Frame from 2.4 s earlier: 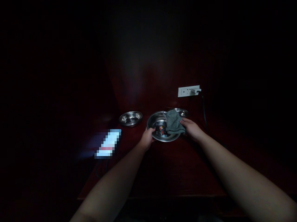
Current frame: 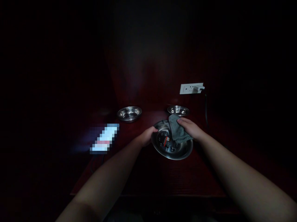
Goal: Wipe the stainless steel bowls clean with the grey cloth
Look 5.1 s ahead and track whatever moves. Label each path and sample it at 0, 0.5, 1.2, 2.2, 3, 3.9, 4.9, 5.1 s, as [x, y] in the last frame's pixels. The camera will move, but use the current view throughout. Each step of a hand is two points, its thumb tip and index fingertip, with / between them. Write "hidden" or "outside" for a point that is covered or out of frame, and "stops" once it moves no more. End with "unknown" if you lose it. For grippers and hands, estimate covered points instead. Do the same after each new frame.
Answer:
grey cloth: [178, 128] [179, 128] [180, 130] [185, 123] [176, 124] [184, 117] stops
right hand: [177, 120]/[175, 122] [177, 126]/[179, 120] [175, 125]/[176, 127] [184, 115]/[184, 115] [172, 135]/[178, 124] [185, 118]/[184, 118] [179, 123]/[179, 122] [179, 121]/[179, 124]

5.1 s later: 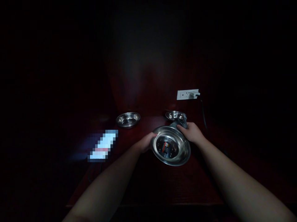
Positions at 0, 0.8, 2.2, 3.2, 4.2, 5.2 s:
stainless steel bowl with sticker: [171, 146] [171, 143] [166, 135] [166, 133] [167, 135] [167, 136]
grey cloth: [181, 122] [179, 131] [180, 133] stops
left hand: [158, 135]/[163, 140] [156, 133]/[163, 137] [155, 132]/[157, 131] [158, 131]/[157, 124] [158, 138]/[159, 131] [156, 130]/[157, 127]
right hand: [177, 127]/[177, 130] [181, 123]/[178, 129] [175, 126]/[173, 131] stops

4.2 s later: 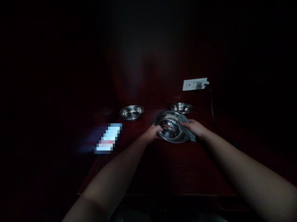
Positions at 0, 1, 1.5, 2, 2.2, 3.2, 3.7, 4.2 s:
left hand: [163, 130]/[163, 123] [160, 122]/[162, 120] [159, 119]/[160, 115] unknown

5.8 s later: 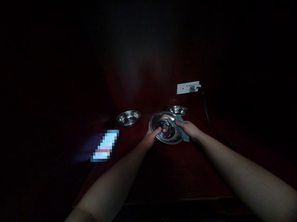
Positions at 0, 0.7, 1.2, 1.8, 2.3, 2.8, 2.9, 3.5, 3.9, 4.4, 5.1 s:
stainless steel bowl with sticker: [167, 128] [168, 129] [170, 133] [168, 131] [166, 126] [167, 128] stops
left hand: [161, 128]/[156, 119] [159, 131]/[159, 124] [159, 132]/[162, 126] [154, 123]/[162, 123] [162, 129]/[157, 119] [160, 127]/[160, 124] stops

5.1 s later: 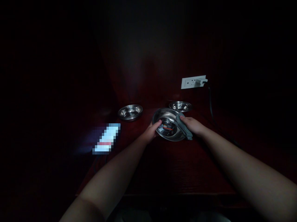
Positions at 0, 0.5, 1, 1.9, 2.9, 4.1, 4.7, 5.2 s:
right hand: [179, 117]/[177, 124] [178, 119]/[176, 124] [177, 120]/[176, 124] [177, 121]/[176, 125] [178, 118]/[176, 121] [177, 123]/[175, 124] stops

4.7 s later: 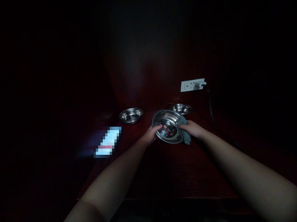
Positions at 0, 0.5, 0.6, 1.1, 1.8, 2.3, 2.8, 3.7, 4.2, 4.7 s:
stainless steel bowl with sticker: [169, 126] [169, 126] [169, 126] [169, 127] [171, 131] [173, 135] [170, 125] [171, 128] [169, 123] [171, 126]
left hand: [162, 126]/[164, 123] [162, 126]/[164, 123] [162, 125]/[164, 122] [161, 123]/[163, 121] [160, 123]/[166, 124] [158, 123]/[168, 127] [162, 123]/[159, 115] [163, 126]/[161, 120] [165, 125]/[160, 116] [164, 127]/[162, 120]

